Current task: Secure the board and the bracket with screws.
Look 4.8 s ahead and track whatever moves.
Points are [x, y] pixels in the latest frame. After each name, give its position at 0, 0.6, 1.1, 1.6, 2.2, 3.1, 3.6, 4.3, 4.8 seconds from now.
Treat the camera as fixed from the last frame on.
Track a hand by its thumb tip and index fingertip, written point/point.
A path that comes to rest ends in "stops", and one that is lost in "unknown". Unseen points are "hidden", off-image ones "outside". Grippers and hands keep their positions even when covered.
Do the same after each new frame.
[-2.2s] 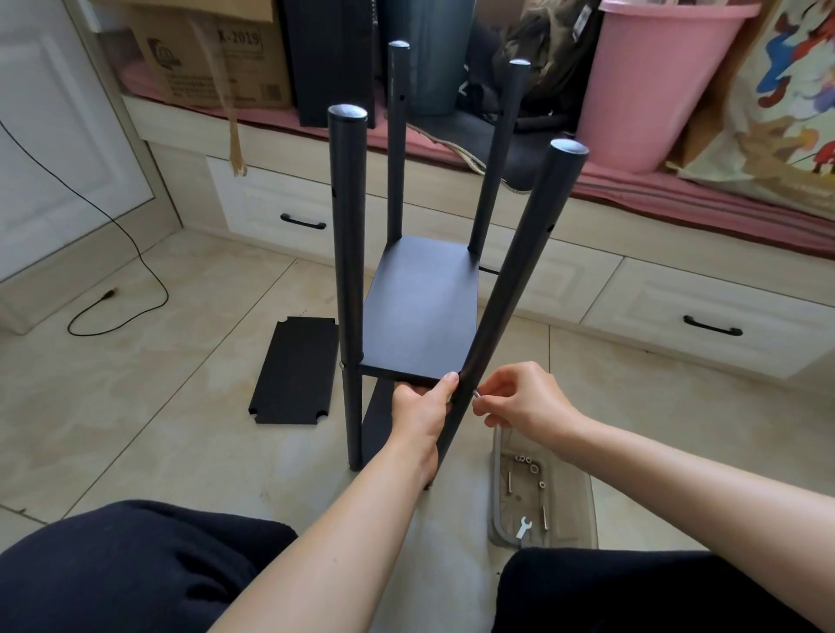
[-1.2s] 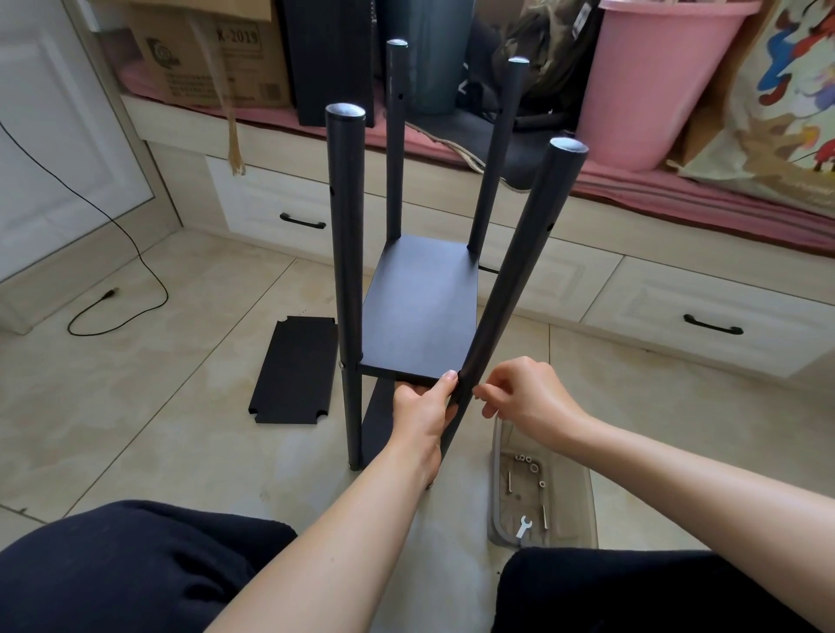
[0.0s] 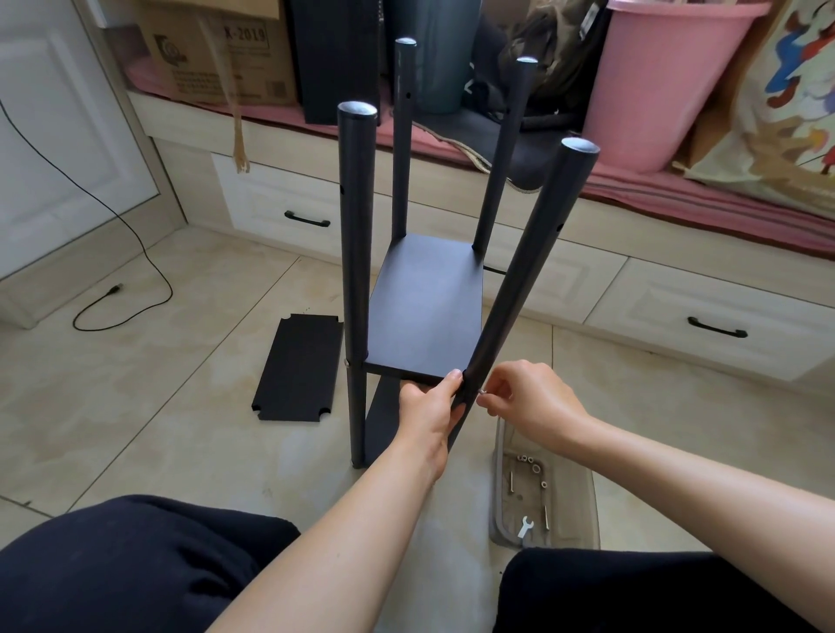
left hand: [457, 371]/[443, 369] [456, 370]/[442, 368] [456, 369]/[440, 362] [457, 367]/[437, 363] [460, 369]/[439, 362] [461, 367]/[440, 361] [460, 368]/[436, 360] [455, 370]/[433, 365] [450, 364]/[432, 351]
right hand: [478, 392]/[488, 401] [474, 396]/[484, 403] [476, 393]/[487, 414] [477, 385]/[491, 403] [478, 386]/[487, 405] [483, 385]/[477, 390] [477, 383]/[470, 386] [480, 384]/[468, 384] [476, 383]/[478, 393]

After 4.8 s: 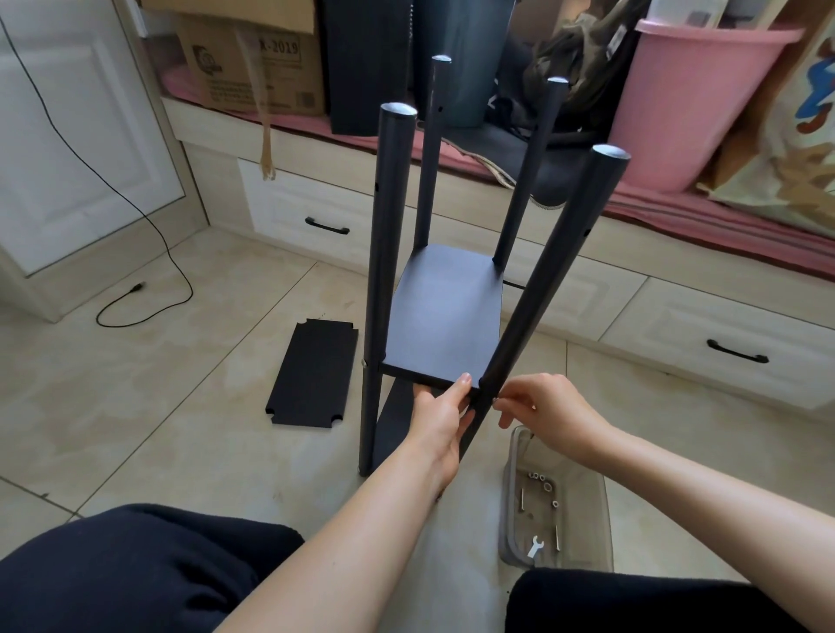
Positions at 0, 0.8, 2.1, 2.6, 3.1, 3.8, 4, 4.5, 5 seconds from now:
black four-pole shelf rack: [445, 311] [445, 317] [453, 302] [430, 307] [418, 316] [418, 334] [417, 333] [435, 332] [447, 336]
left hand: [469, 379]/[452, 365] [468, 384]/[451, 373] [474, 347]/[458, 339] [438, 362]/[448, 379] [433, 387]/[423, 377] [460, 436]/[445, 364] [459, 435]/[443, 367] [465, 429]/[441, 377] [476, 422]/[451, 378]
right hand: [495, 399]/[497, 410] [494, 402]/[499, 411] [499, 378]/[496, 319] [479, 391]/[478, 355] [463, 411]/[455, 359] [445, 392]/[452, 393] [448, 391]/[449, 408] [540, 420]/[530, 425] [548, 478]/[543, 485]

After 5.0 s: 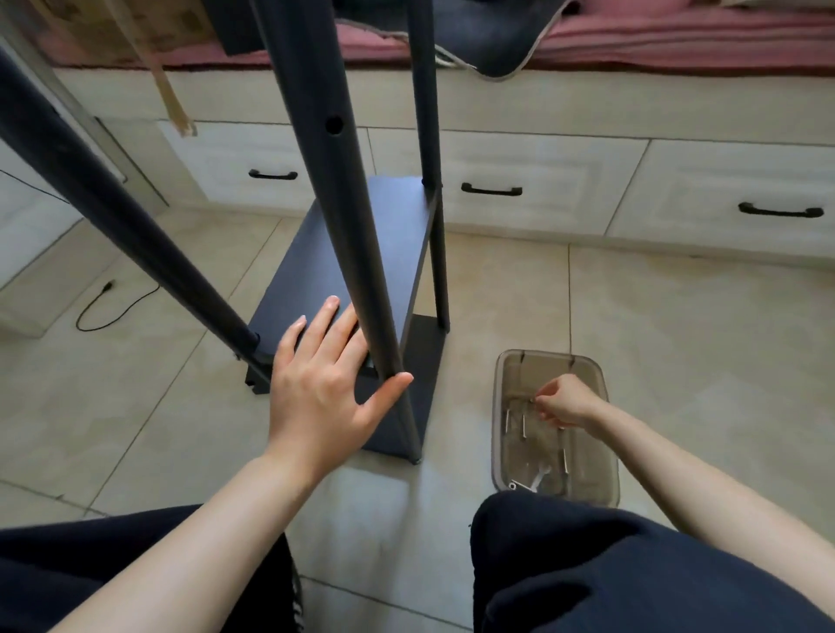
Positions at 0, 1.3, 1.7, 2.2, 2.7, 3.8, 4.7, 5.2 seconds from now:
black four-pole shelf rack: [350, 270] [371, 262] [369, 260] [364, 262] [350, 259] [212, 284] [165, 377] [180, 394]
small silver nut: hidden hidden hidden [523, 387] [434, 346] hidden hidden hidden
left hand: [400, 366]/[373, 319] [415, 348]/[382, 313] [416, 349]/[383, 314] [418, 351]/[388, 310] [430, 354]/[401, 297] [236, 343]/[221, 295] [171, 447]/[168, 418] [185, 474]/[197, 500]
right hand: [541, 402]/[538, 410] [530, 417]/[532, 420] [538, 417]/[529, 413] [527, 387]/[531, 384] [442, 340]/[436, 345] [283, 320]/[288, 320] [204, 402]/[211, 399] [217, 426]/[219, 423]

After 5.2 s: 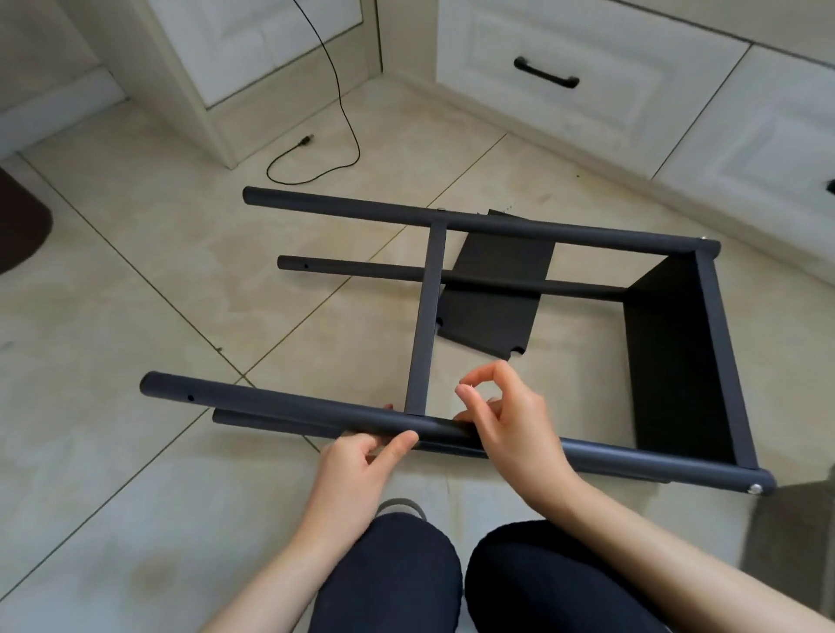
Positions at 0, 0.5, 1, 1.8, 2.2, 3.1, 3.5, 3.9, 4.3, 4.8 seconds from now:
small silver nut: hidden hidden hidden [434, 416] [428, 414] [426, 415] [425, 415] [423, 428] stops
left hand: [413, 435]/[408, 467] [409, 448]/[359, 414] [417, 451]/[430, 397] [417, 453]/[434, 396] [424, 452]/[436, 400] stops
right hand: [459, 388]/[466, 387] [451, 397]/[460, 403] [453, 405]/[462, 415] [432, 411]/[427, 418] [420, 423]/[416, 423] [419, 424]/[414, 424] [416, 425]/[413, 427] [418, 422]/[420, 429] stops

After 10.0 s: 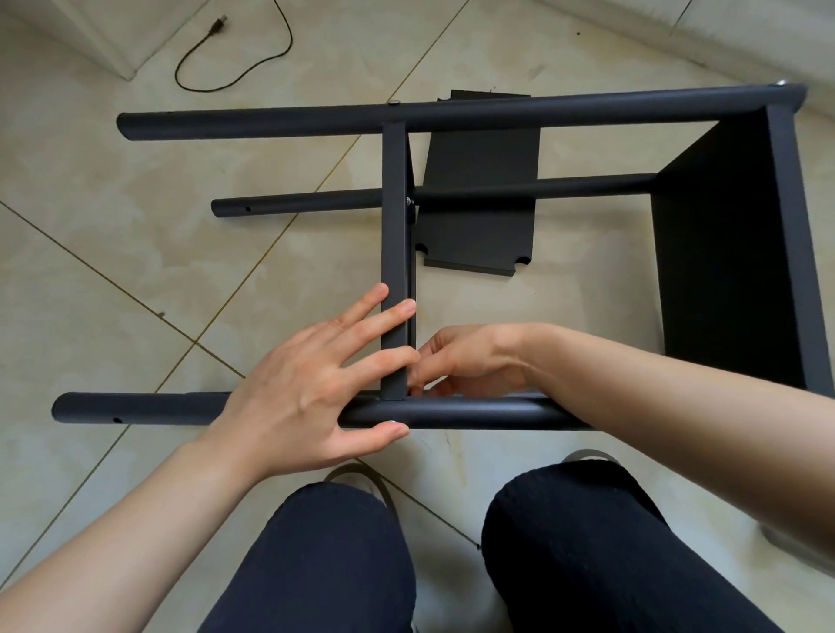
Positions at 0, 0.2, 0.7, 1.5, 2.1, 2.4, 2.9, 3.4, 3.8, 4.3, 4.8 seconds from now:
black four-pole shelf rack: [397, 262] [396, 263] [393, 263] [395, 279] [395, 284] [393, 271] [437, 208] outside hidden hidden hidden
silver screw: hidden hidden hidden [393, 424] [394, 419] [391, 408] [431, 333] outside hidden hidden outside
left hand: [410, 421]/[416, 355] [409, 421]/[417, 355] [407, 422]/[415, 355] [340, 413]/[341, 361] [314, 405]/[329, 407] [310, 387]/[317, 386] [298, 274]/[296, 266] unknown
right hand: [400, 387]/[396, 397] [398, 386]/[386, 389] [402, 384]/[404, 394] [449, 418]/[434, 388] [466, 412]/[438, 394] [464, 401]/[437, 389] [530, 353]/[500, 328] outside outside unknown

